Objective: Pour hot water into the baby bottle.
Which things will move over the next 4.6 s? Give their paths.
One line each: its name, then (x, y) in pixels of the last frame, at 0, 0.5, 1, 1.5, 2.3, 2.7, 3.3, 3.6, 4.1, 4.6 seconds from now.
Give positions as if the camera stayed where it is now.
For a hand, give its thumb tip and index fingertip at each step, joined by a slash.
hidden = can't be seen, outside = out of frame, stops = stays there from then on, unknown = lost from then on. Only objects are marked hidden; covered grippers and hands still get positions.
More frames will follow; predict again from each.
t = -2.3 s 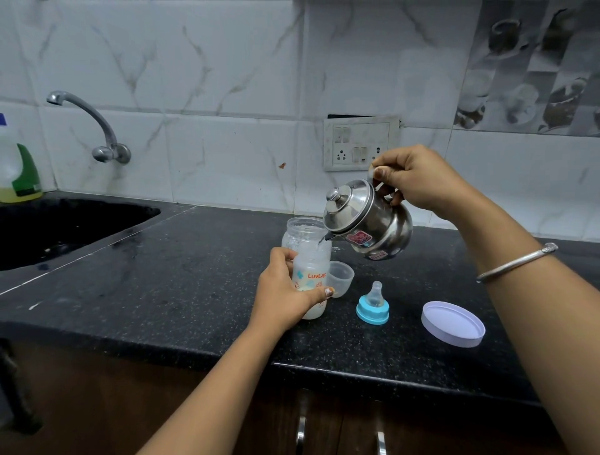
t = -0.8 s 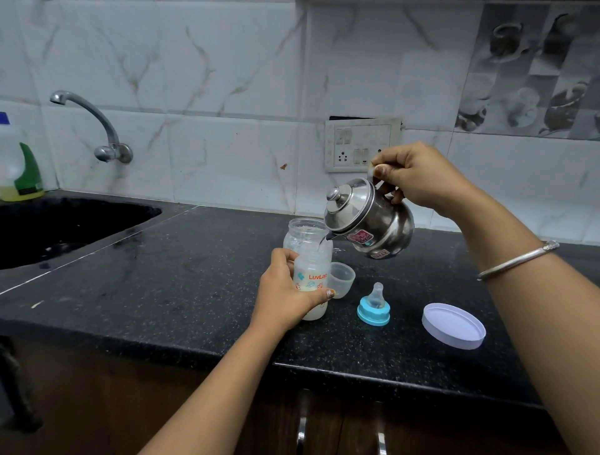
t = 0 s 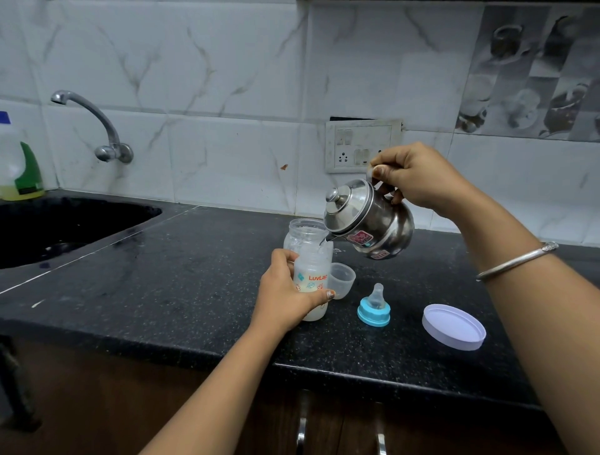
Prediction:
left hand: (333, 293)/(300, 258) (332, 294)/(301, 258) (333, 294)/(301, 259) (333, 294)/(301, 258) (332, 293)/(300, 257) (337, 275)/(299, 252) (297, 281)/(295, 254) (308, 287)/(301, 252) (310, 288)/(303, 251) (309, 296)/(306, 255)

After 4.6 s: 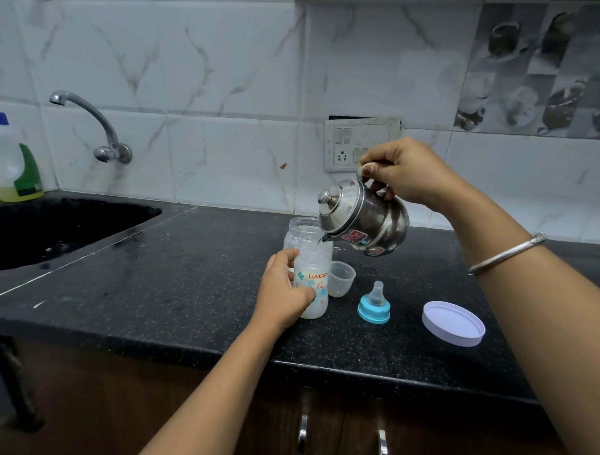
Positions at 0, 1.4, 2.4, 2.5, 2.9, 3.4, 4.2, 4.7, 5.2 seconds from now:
small steel kettle: (366, 219) (364, 221) (365, 228) (365, 228) (366, 226) (364, 226) (370, 240) (374, 239) (371, 253)
right hand: (364, 167)/(354, 172) (362, 169)/(353, 177) (366, 177)/(358, 187) (367, 176)/(358, 186) (360, 172)/(353, 180) (358, 171)/(351, 178) (390, 196)/(381, 202) (411, 223)/(401, 224) (406, 244)/(397, 242)

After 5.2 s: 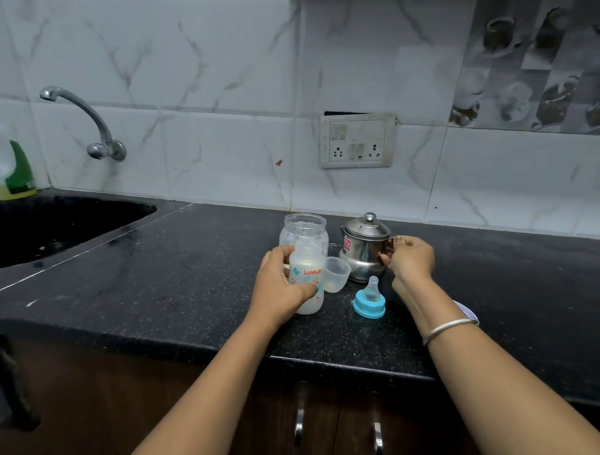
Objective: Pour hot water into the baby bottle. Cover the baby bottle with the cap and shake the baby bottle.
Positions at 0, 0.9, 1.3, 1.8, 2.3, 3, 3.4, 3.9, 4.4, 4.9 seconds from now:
blue ring with bottle nipple: (369, 301) (362, 300) (341, 214) (306, 241) stops
right hand: (400, 239)/(392, 238) (357, 301)/(357, 282) (334, 217)/(340, 196) (296, 241)/(292, 226) (297, 248)/(303, 215) (289, 249)/(313, 213) (294, 248)/(316, 213) (288, 248)/(319, 216) (283, 247)/(317, 224) (290, 255)/(316, 224)

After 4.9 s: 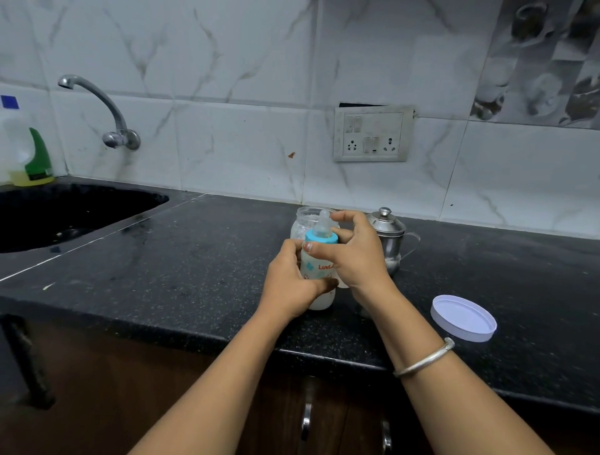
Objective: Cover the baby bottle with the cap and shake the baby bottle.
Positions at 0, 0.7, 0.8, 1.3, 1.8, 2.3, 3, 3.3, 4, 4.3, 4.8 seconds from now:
clear plastic bottle cap: (341, 282) (341, 282) (341, 282) (341, 282) (353, 271) (378, 190) (361, 193) (372, 196) (376, 208) (374, 211) (383, 207)
right hand: (302, 248)/(330, 218) (303, 246)/(308, 229) (299, 244)/(308, 230) (350, 240)/(351, 231) (333, 261)/(338, 242) (364, 192)/(370, 177) (352, 202)/(372, 179) (355, 207)/(378, 183) (352, 215)/(375, 191) (347, 219)/(370, 193) (351, 214)/(377, 192)

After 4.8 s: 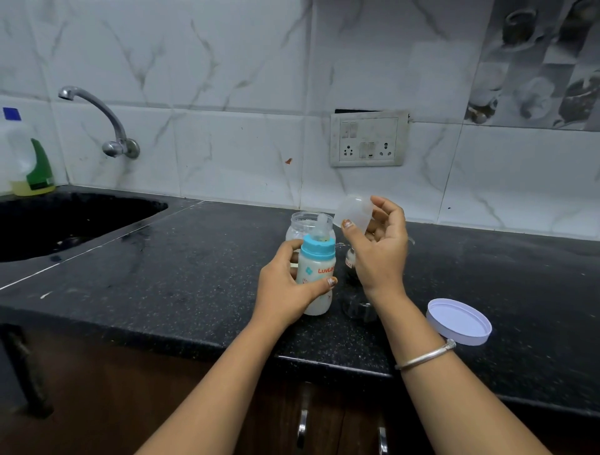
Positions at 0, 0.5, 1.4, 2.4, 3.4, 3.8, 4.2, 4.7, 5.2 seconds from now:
printed baby bottle: (316, 278) (314, 277) (320, 262) (340, 256) (339, 253) (338, 255) (347, 261) (347, 264) (339, 265)
blue ring with bottle nipple: (319, 245) (313, 246) (323, 230) (352, 223) (356, 216) (355, 216) (353, 220) (348, 226) (342, 233)
clear plastic bottle cap: (353, 213) (325, 224) (325, 213) (359, 208) (366, 200) (363, 199) (357, 202) (351, 206) (344, 213)
left hand: (334, 282)/(313, 243) (335, 280)/(316, 245) (343, 278)/(302, 228) (341, 279)/(317, 241) (336, 269)/(318, 241) (332, 266)/(318, 241) (332, 266)/(318, 242) (334, 266)/(318, 242) (343, 281)/(319, 245)
right hand: (344, 219)/(369, 196) (313, 235)/(334, 205) (312, 257)/(335, 198) (330, 240)/(375, 201) (332, 232)/(380, 207) (335, 238)/(379, 211) (337, 238)/(379, 214) (330, 244)/(372, 213) (324, 249)/(367, 212)

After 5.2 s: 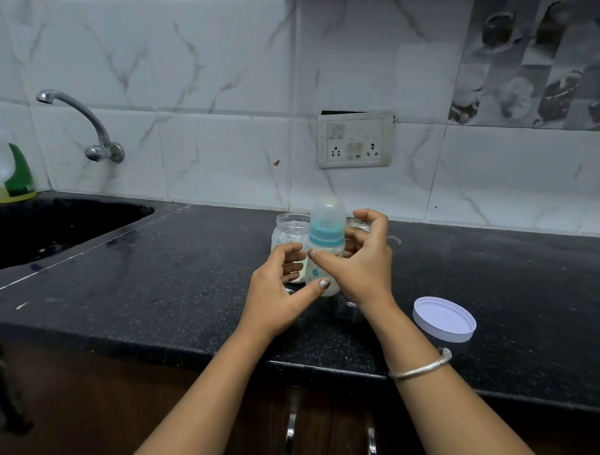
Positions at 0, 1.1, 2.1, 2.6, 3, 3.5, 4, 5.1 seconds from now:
printed baby bottle: (324, 266) (326, 286) stops
blue ring with bottle nipple: (327, 235) (328, 255) stops
clear plastic bottle cap: (328, 215) (330, 236) stops
lavender jar lid: (444, 319) (440, 327) (379, 193) (296, 200) (296, 217) stops
left hand: (328, 283)/(305, 247) (337, 306)/(315, 256) (293, 230)/(283, 219) (313, 241)/(280, 204) (312, 246)/(283, 207) (311, 246)/(289, 214) (312, 247)/(289, 215) (311, 247)/(282, 214)
right hand: (309, 251)/(351, 213) (401, 315)/(388, 287) (357, 202)/(372, 178) (296, 216)/(313, 202) (296, 230)/(303, 197) (298, 233)/(298, 199) (296, 227)/(300, 196) (297, 223)/(305, 193)

